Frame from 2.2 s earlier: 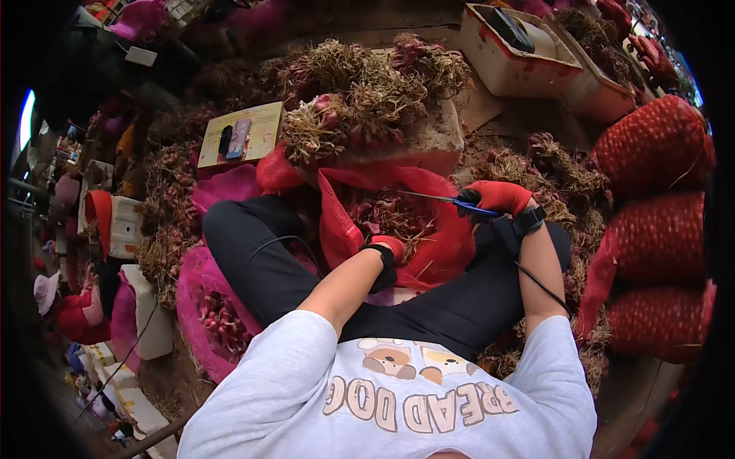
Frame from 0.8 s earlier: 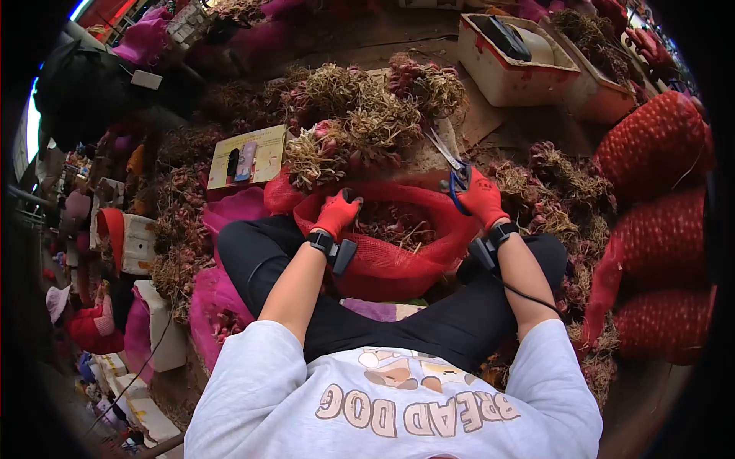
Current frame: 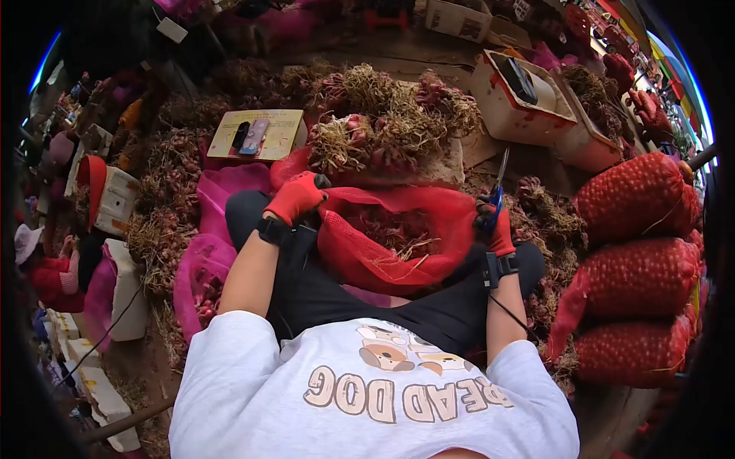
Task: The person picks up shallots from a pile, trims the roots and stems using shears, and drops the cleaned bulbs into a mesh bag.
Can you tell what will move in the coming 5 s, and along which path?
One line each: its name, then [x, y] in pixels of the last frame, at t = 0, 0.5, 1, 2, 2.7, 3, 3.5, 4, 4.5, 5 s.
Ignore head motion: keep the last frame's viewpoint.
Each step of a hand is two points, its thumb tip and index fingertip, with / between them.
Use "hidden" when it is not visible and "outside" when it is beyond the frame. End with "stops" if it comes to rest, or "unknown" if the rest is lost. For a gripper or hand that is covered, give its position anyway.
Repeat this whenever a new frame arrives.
blue-handled shears: [498, 193] [527, 192] [500, 172] [516, 178] [609, 154] [639, 113] [484, 145] [476, 157] [442, 165] [453, 166]
bunch of shallots with dry stems: [404, 139] [404, 139] [404, 139] [404, 139] [404, 139] [404, 139] [404, 139] [404, 136] [428, 144] [413, 166]
left hand: [325, 194]/[325, 187] [298, 220]/[307, 208] [357, 180]/[351, 165] [342, 262]/[345, 254] [279, 213]/[280, 38] [295, 208]/[303, 68] [382, 168]/[393, 144] [423, 177]/[414, 159] [405, 154]/[410, 156] [376, 179]/[377, 177]
right hand: [484, 204]/[480, 197] [509, 215]/[507, 203] [491, 178]/[490, 181] [504, 187]/[504, 180] [556, 231]/[523, 138] [601, 232]/[558, 136] [472, 147]/[470, 142] [473, 172]/[476, 168] [443, 175]/[441, 177] [452, 172]/[447, 176]

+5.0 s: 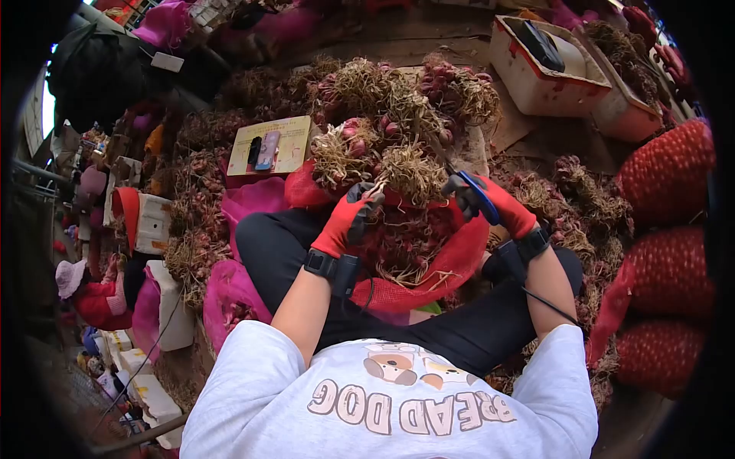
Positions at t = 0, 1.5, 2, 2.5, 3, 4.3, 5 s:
blue-handled shears: [457, 174] [455, 156] [436, 184] [431, 180] [456, 197] [473, 184] [415, 155]
bunch of shallots with dry stems: [409, 179] [418, 100] [443, 149] stops
small red shallot cluster: hidden [380, 130] [376, 166] [385, 176] [391, 213] [370, 237] [363, 225]
left hand: [373, 196]/[377, 191] [378, 125]/[385, 126] [358, 153]/[366, 151] [368, 163]/[385, 164] [369, 207]/[384, 202] [368, 229]/[373, 223] [352, 232]/[366, 212]
right hand: [454, 183]/[451, 186] [447, 161]/[459, 172] [437, 193]/[431, 206] [431, 187]/[445, 187] [449, 222]/[445, 221] [457, 192]/[457, 182] [400, 168]/[408, 158]

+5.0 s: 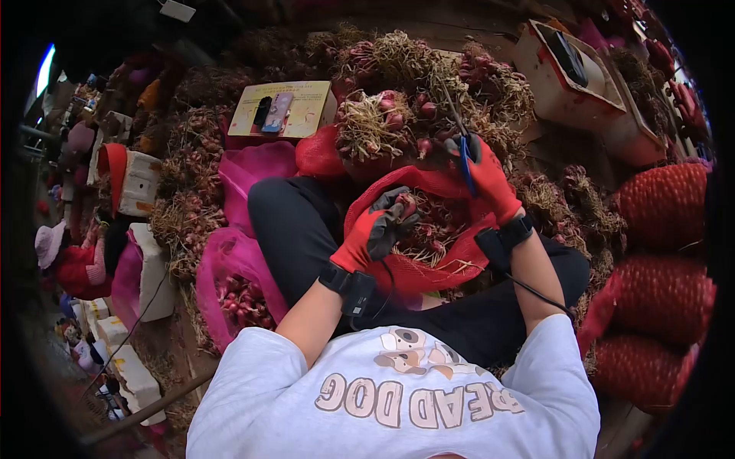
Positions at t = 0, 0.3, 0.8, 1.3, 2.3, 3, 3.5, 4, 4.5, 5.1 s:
blue-handled shears: [464, 140] [462, 234] [456, 237] [461, 243] [455, 243] [468, 217] [461, 230] [442, 246] [446, 245] [463, 234]
small red shallot cluster: [404, 204] [417, 205] [421, 210] [426, 218] [416, 210] [443, 236] [410, 205] [408, 215] [408, 209] [425, 224]
left hand: [395, 211]/[407, 191] [411, 209]/[418, 193] [417, 218]/[423, 200] [422, 223]/[423, 205] [408, 218]/[414, 204] [437, 243]/[447, 219] [392, 204]/[405, 201] [406, 217]/[412, 205] [407, 217]/[411, 195] [426, 235]/[433, 213]
right hand: [449, 151]/[454, 142] [460, 253]/[473, 238] [456, 256]/[469, 241] [453, 258]/[457, 254] [460, 266]/[471, 252] [457, 227]/[449, 224] [448, 244]/[455, 235] [439, 265]/[444, 253] [444, 260]/[452, 255] [449, 248]/[449, 241]

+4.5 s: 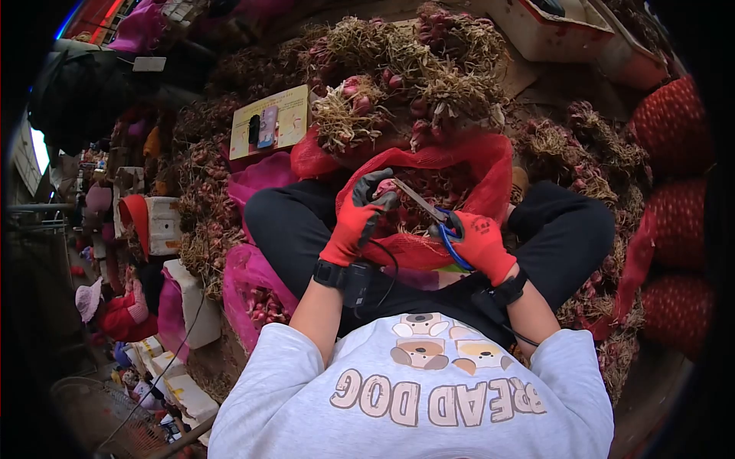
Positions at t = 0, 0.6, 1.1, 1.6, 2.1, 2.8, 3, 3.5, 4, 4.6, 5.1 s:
blue-handled shears: [439, 216] [454, 200] [482, 176] [472, 179] [475, 177] [465, 188] [469, 185] [468, 182] [475, 180] [471, 184] [474, 186]
small red shallot cluster: [387, 188] [406, 199] [446, 197] [440, 194] [438, 197] [440, 203] [440, 203] [443, 211] [447, 207] [442, 213] [437, 206]
left hand: [387, 196]/[388, 173] [408, 211]/[413, 186] [419, 200]/[427, 191] [431, 212]/[436, 195] [437, 218]/[429, 199] [429, 220]/[435, 206] [437, 221]/[438, 205] [432, 220]/[433, 214] [438, 214]/[438, 198] [443, 233]/[442, 207] [429, 225]/[432, 207]
right hand: [440, 232]/[449, 226] [442, 219]/[442, 211] [466, 198]/[453, 198] [453, 202]/[446, 200] [449, 202]/[445, 195] [446, 211]/[451, 199] [449, 208]/[453, 197] [454, 208]/[450, 201] [461, 203]/[456, 195] [455, 206]/[455, 201] [451, 206]/[455, 187]

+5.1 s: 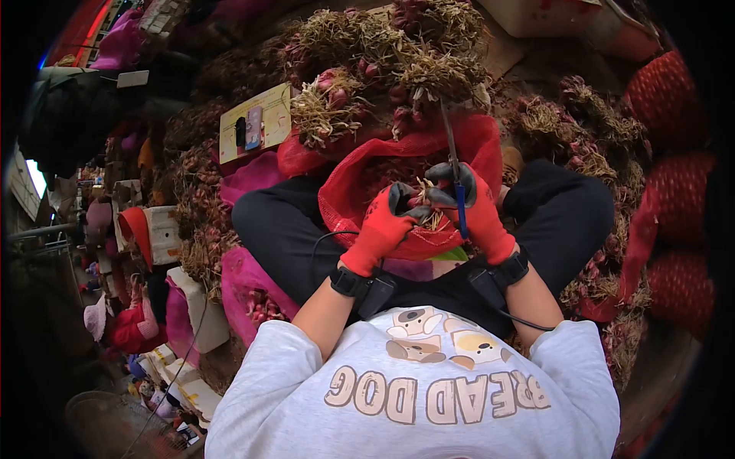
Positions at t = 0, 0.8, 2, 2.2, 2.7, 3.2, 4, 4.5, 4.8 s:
blue-handled shears: [456, 173] [458, 160] [443, 168] [440, 176] [443, 176] [421, 198] [432, 192] [427, 193] [448, 171]
small red shallot cluster: [419, 196] [424, 198] [408, 204] [413, 202] [414, 195] [376, 193] [378, 183] [376, 180] [420, 205]
left hand: [414, 216]/[415, 197] [422, 217]/[418, 185] [401, 204]/[407, 186] [400, 197]/[407, 182] [409, 201]/[417, 188] [380, 205]/[386, 187] [383, 196]/[378, 172] [388, 197]/[375, 169] [414, 215]/[417, 178]
right hand: [432, 195]/[436, 176] [444, 200]/[443, 183] [438, 194]/[438, 179] [431, 203]/[428, 192] [432, 206]/[428, 196] [418, 222]/[438, 200] [425, 217]/[438, 199] [425, 211]/[431, 207] [439, 201]/[433, 192]

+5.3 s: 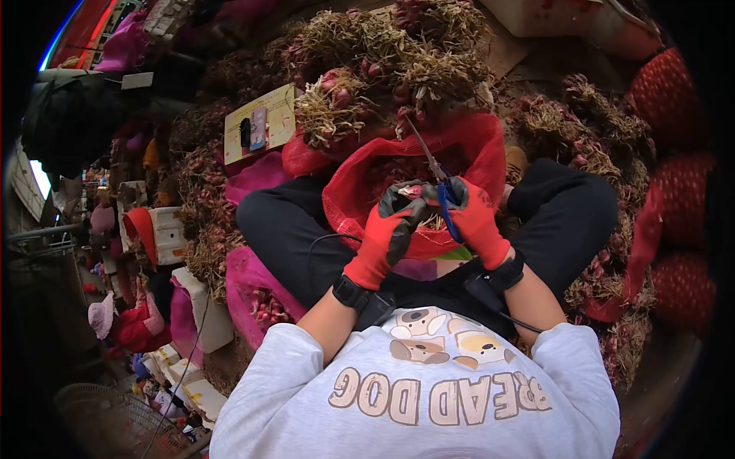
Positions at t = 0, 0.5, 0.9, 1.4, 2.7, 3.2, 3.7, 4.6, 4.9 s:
blue-handled shears: [439, 174] [420, 204] [418, 204] [448, 170] [443, 166] [448, 161] [435, 169] [420, 198] [426, 193]
small red shallot cluster: [413, 192] [359, 166] [367, 165] [409, 187] [422, 202] [432, 201] [423, 202] [375, 166] [379, 160]
left hand: [416, 202]/[419, 188] [367, 179]/[363, 161] [375, 179]/[373, 162] [411, 204]/[408, 186] [423, 213]/[425, 196] [426, 211]/[436, 207] [419, 215]/[425, 196] [365, 170]/[371, 167] [369, 175]/[365, 170]
right hand: [433, 200]/[436, 186] [419, 225]/[428, 217] [421, 225]/[425, 213] [431, 205]/[433, 185] [431, 202]/[431, 184] [444, 198]/[444, 176] [426, 202]/[427, 184] [421, 228]/[440, 209] [434, 216]/[442, 203]

